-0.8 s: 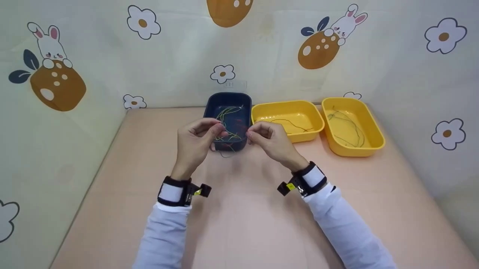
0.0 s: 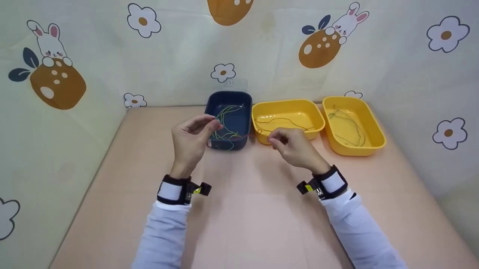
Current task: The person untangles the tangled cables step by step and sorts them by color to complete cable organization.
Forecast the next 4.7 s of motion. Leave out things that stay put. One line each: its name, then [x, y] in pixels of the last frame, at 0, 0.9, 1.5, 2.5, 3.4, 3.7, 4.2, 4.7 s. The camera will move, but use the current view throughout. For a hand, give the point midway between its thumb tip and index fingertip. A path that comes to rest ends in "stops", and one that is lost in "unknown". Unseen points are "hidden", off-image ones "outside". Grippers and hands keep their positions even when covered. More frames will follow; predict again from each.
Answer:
thin red cable: [245, 136] [258, 137] [257, 135] [252, 121] [260, 122] [284, 109] [287, 115] [282, 118]
thin green cable: [227, 143] [245, 157] [246, 158] [214, 136] [217, 138] [215, 135] [221, 132] [232, 128]
left hand: [214, 123] [241, 139] [242, 141] [202, 118] [208, 121] [206, 119] [214, 122] [227, 127]
right hand: [265, 144] [262, 137] [261, 139] [289, 125] [301, 119] [317, 112] [316, 113] [303, 121]

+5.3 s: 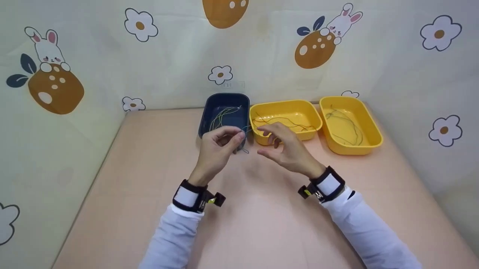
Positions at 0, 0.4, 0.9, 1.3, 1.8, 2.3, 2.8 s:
thin green cable: [245, 145] [245, 146] [249, 135] [251, 126] [254, 131] [306, 132] [349, 119]
left hand: [241, 137] [241, 137] [217, 125] [210, 123] [213, 124] [267, 129] [293, 139]
right hand: [255, 144] [258, 146] [282, 138] [296, 131] [300, 133] [349, 132] [376, 127]

